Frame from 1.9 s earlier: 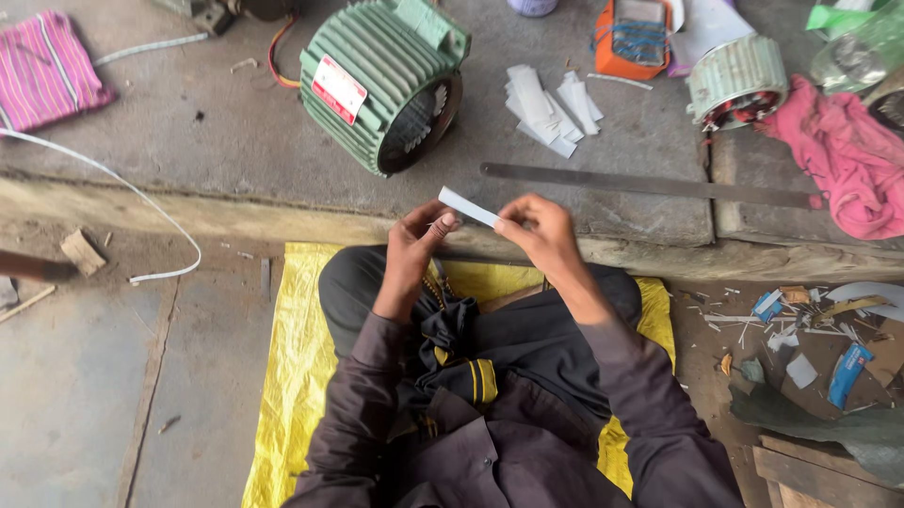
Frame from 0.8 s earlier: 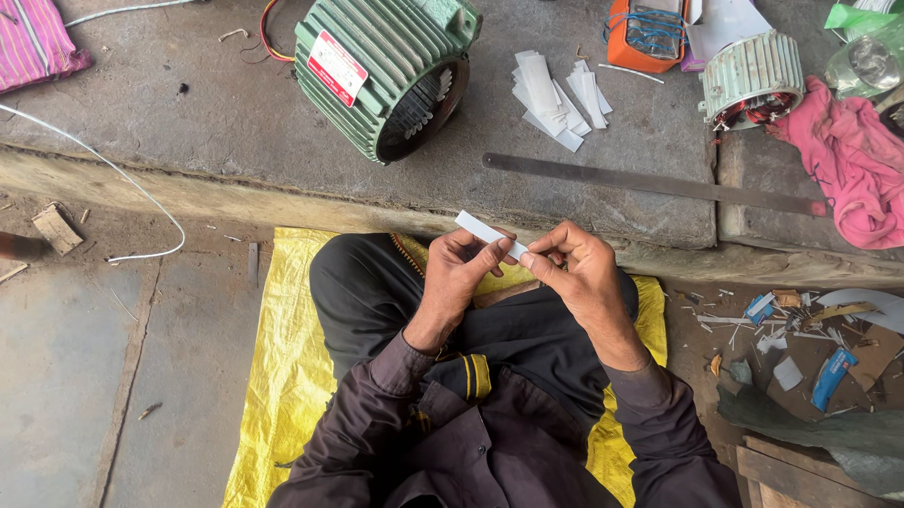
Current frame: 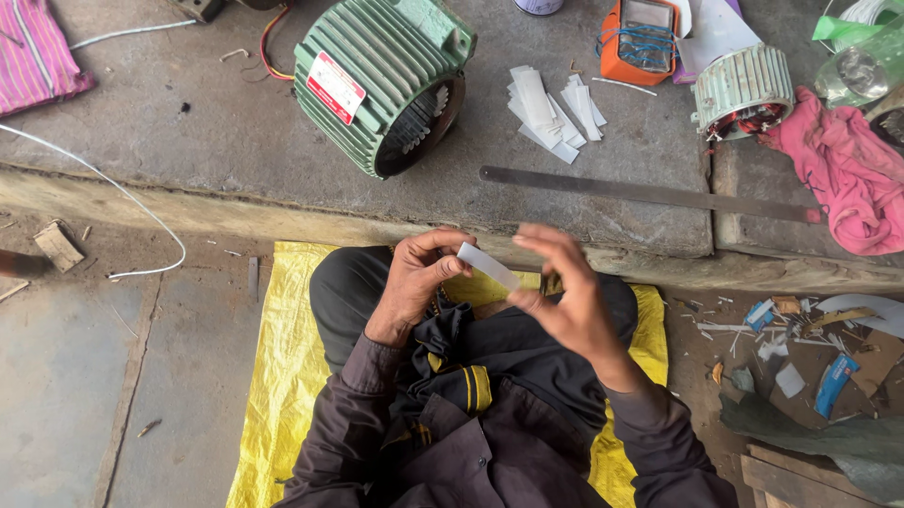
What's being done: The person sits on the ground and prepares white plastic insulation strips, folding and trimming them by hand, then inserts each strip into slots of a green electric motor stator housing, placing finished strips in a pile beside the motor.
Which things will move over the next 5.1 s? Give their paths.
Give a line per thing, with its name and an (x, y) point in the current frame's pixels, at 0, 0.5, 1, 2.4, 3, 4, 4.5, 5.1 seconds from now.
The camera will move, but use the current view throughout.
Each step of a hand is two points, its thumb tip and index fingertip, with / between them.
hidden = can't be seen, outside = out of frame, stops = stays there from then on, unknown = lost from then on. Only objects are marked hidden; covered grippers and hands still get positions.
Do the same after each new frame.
white plastic insulation strip: (489, 267) (493, 254) (476, 248) (492, 255) (470, 99) (471, 264) (489, 319) (495, 333)
left hand: (460, 266)/(471, 243) (459, 240)/(466, 226) (467, 254)/(468, 239) (477, 271)/(478, 241) (402, 248)/(390, 233) (462, 285)/(467, 261) (472, 328)/(481, 302) (467, 316)/(473, 291)
right hand: (517, 295)/(518, 249) (475, 292)/(467, 228) (471, 256)/(478, 233) (496, 263)/(501, 252) (472, 102)/(471, 97) (471, 310)/(468, 268) (489, 392)/(478, 310) (467, 386)/(474, 301)

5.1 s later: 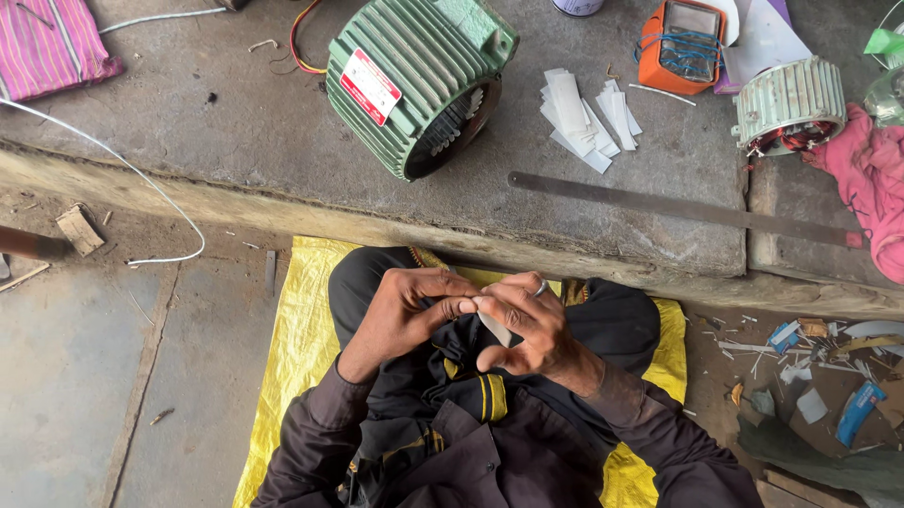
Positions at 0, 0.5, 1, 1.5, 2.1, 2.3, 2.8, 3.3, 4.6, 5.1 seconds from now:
white plastic insulation strip: (496, 325) (500, 297) (504, 299) (501, 301) (496, 305) (499, 303) (496, 308) (492, 305) (486, 145) (486, 146)
left hand: (475, 310)/(481, 291) (476, 298)/(478, 275) (475, 307)/(478, 281) (475, 307)/(476, 289) (473, 308)/(471, 295) (475, 318)/(477, 289) (471, 311)/(474, 295) (469, 306)/(468, 292) (414, 263)/(412, 244) (413, 265)/(414, 247)
right hand: (472, 364)/(481, 299) (490, 303)/(499, 273) (487, 310)/(495, 284) (484, 311)/(493, 292) (476, 318)/(486, 294) (481, 312)/(494, 288) (476, 314)/(490, 296) (474, 310)/(485, 292) (470, 132)/(474, 125) (471, 135)/(475, 130)

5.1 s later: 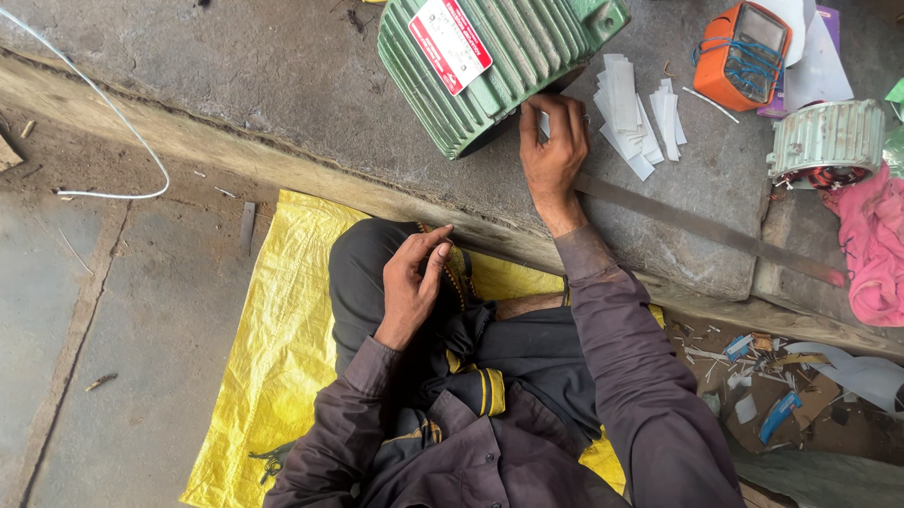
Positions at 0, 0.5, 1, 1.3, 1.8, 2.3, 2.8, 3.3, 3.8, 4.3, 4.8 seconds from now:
white plastic insulation strip: (542, 123) (540, 127) (539, 121) (537, 117) (508, 239) (514, 277) (510, 272) (535, 125) (544, 115) (540, 123) (539, 124)
left hand: (446, 246)/(447, 226) (448, 246)/(449, 227) (448, 245)/(450, 228) (449, 248)/(451, 232) (478, 258)/(484, 226) (488, 282)/(492, 261) (496, 274)/(497, 259) (464, 244)/(460, 220) (470, 252)/(465, 229) stops
right hand: (527, 106)/(534, 103) (526, 106)/(531, 105) (523, 105)/(535, 107) (527, 107)/(532, 111) (501, 245)/(531, 241) (503, 289)/(516, 262) (509, 282)/(520, 268) (537, 125)/(540, 122) (536, 99)/(541, 93) (528, 103)/(534, 105) (527, 103)/(533, 101)

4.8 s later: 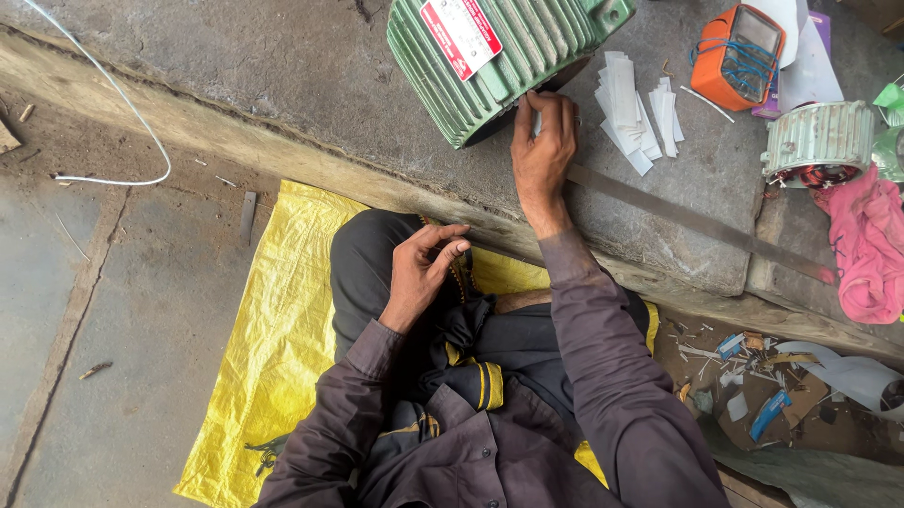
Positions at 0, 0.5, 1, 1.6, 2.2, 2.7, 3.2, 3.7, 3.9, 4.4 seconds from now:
white plastic insulation strip: (537, 121) (534, 108) (530, 105) (542, 109) (536, 99) (537, 102) (541, 108) (534, 109) (538, 107) (528, 98)
right hand: (525, 100)/(531, 99) (528, 108)/(530, 97) (529, 111)/(531, 93) (525, 107)/(552, 89) (532, 101)/(536, 95) (531, 109)/(543, 97) (526, 108)/(545, 92) (525, 105)/(534, 95) (530, 114)/(547, 100) (525, 103)/(532, 97)

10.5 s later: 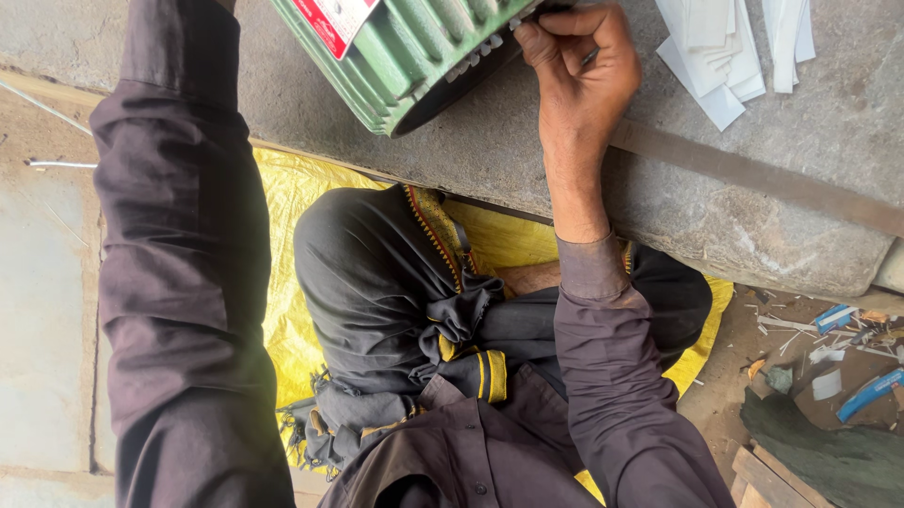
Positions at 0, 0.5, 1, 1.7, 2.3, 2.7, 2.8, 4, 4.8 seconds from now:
white plastic insulation strip: hidden hidden hidden (791, 8) (714, 195) (542, 319) (533, 325) (528, 348) (541, 363)
right hand: (523, 28)/(546, 28) (529, 20)/(552, 22) (650, 156)/(665, 150) (781, 60)/(820, 22) (720, 213)/(728, 202) (531, 332)/(534, 316) (530, 334)/(542, 309) (537, 322)/(543, 302) (548, 323)/(552, 311)

